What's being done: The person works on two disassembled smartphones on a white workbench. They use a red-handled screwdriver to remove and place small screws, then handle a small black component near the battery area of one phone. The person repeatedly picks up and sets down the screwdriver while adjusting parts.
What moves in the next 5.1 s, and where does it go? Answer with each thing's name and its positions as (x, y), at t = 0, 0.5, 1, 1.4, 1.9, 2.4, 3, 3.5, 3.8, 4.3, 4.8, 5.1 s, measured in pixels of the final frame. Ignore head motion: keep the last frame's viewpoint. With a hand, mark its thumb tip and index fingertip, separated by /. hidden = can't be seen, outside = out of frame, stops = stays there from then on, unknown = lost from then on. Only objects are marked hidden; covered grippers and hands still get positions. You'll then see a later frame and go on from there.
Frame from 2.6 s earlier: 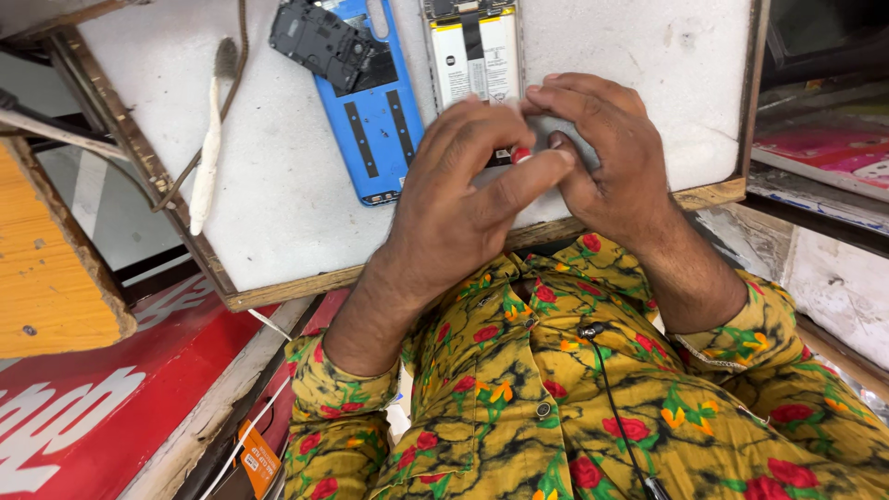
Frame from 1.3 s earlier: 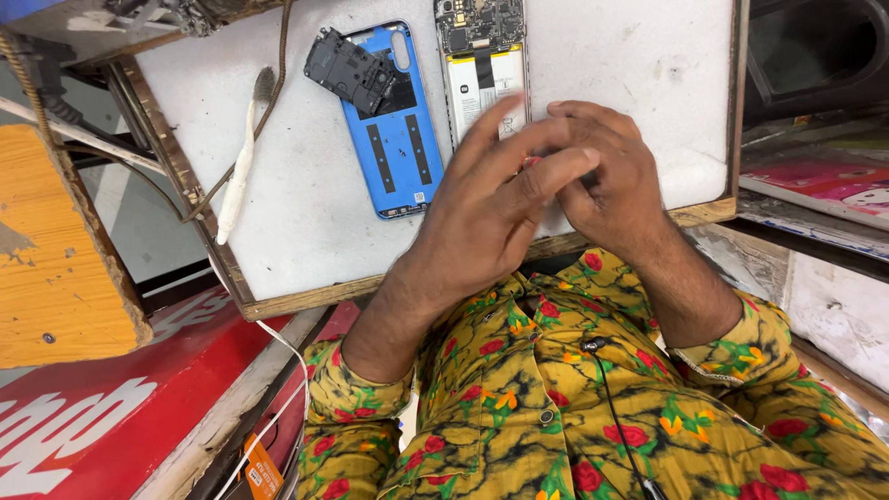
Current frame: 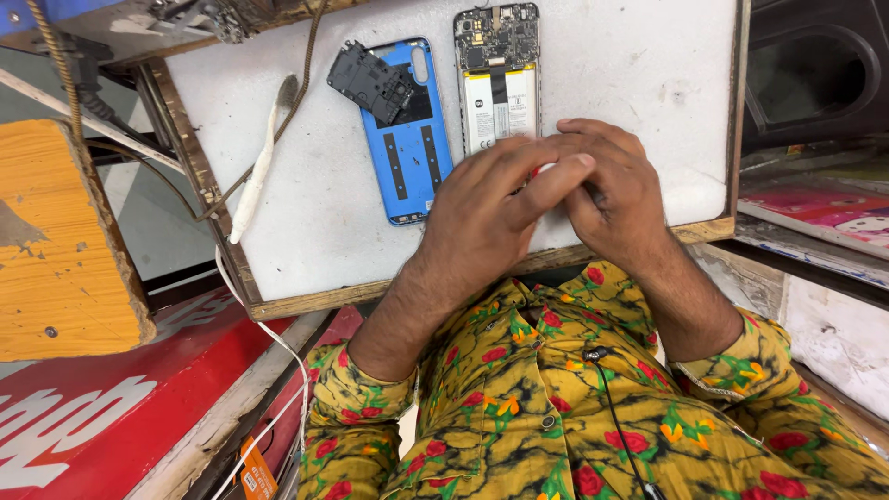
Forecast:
red-handled screwdriver: (542, 171) (365, 176) (338, 181) (366, 156) (370, 167) (452, 186) (456, 186) (454, 188) (455, 191) (527, 218) (527, 202) (518, 188)
left hand: (538, 195)/(568, 170) (385, 174)/(318, 159) (359, 178)/(288, 167) (380, 158)/(316, 136) (390, 167)/(317, 140) (464, 194)/(407, 147) (468, 195)/(413, 148) (467, 197)/(413, 153) (468, 199)/(417, 161) (540, 235)/(580, 221) (531, 219)/(576, 201) (514, 209)/(542, 186)

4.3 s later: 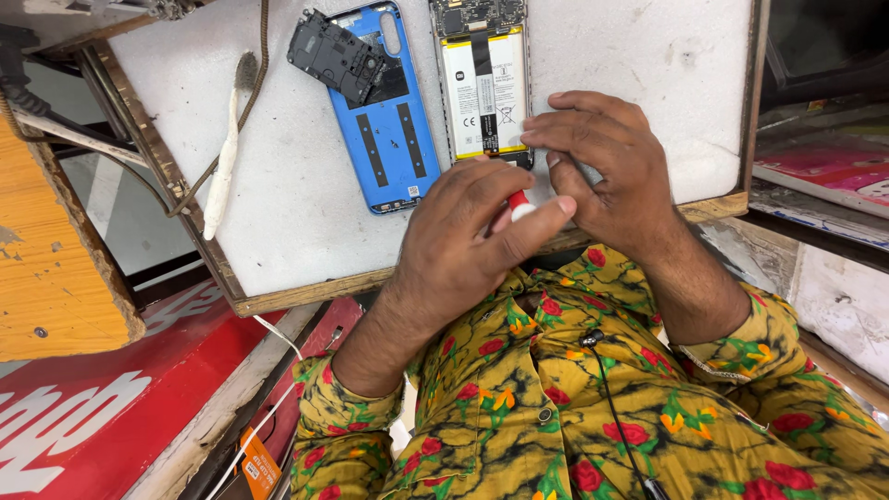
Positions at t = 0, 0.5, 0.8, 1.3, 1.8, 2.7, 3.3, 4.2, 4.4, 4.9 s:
red-handled screwdriver: (518, 204) (519, 190) (511, 174) (475, 188) (517, 194) (510, 183) (520, 196) (498, 186) (499, 195) (220, 166)
left hand: (534, 221)/(576, 208) (523, 203)/(570, 186) (504, 192)/(532, 169) (502, 197)/(513, 173) (519, 208)/(562, 182) (518, 204)/(565, 182) (539, 211)/(582, 200) (519, 195)/(551, 186) (514, 196)/(547, 187) (282, 149)/(235, 110)

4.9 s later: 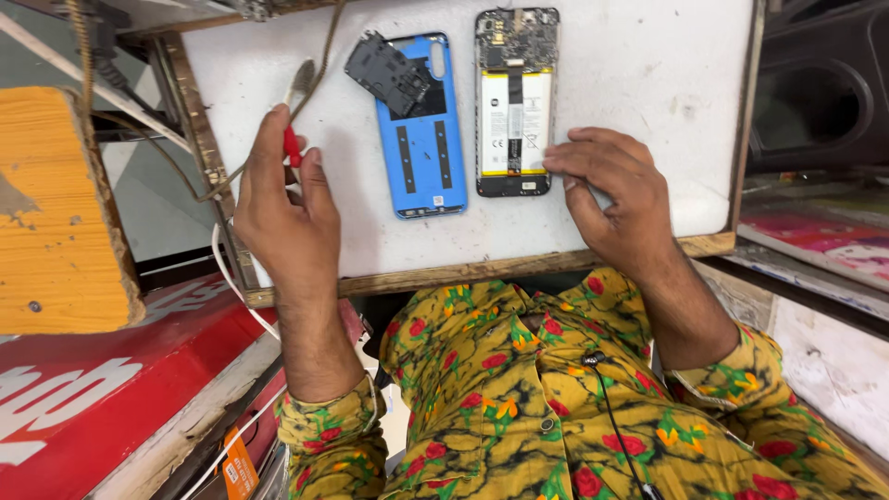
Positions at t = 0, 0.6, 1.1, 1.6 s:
red-handled screwdriver: (292, 150) (314, 164) stops
blue phone back cover: (421, 126) (420, 123) (396, 103) (396, 103)
black plastic motherboard cover: (388, 75) (388, 75) (391, 47) (391, 47)
opened smartphone with exposed battery: (515, 101) (515, 101) (515, 101) (508, 165)
left hand: (321, 152)/(288, 112) (474, 204)/(450, 150) (545, 214)/(520, 152) (464, 243)/(497, 186)
right hand: (573, 179)/(554, 163) (613, 174)/(592, 168) (617, 168)/(601, 165) (631, 166)/(623, 168)

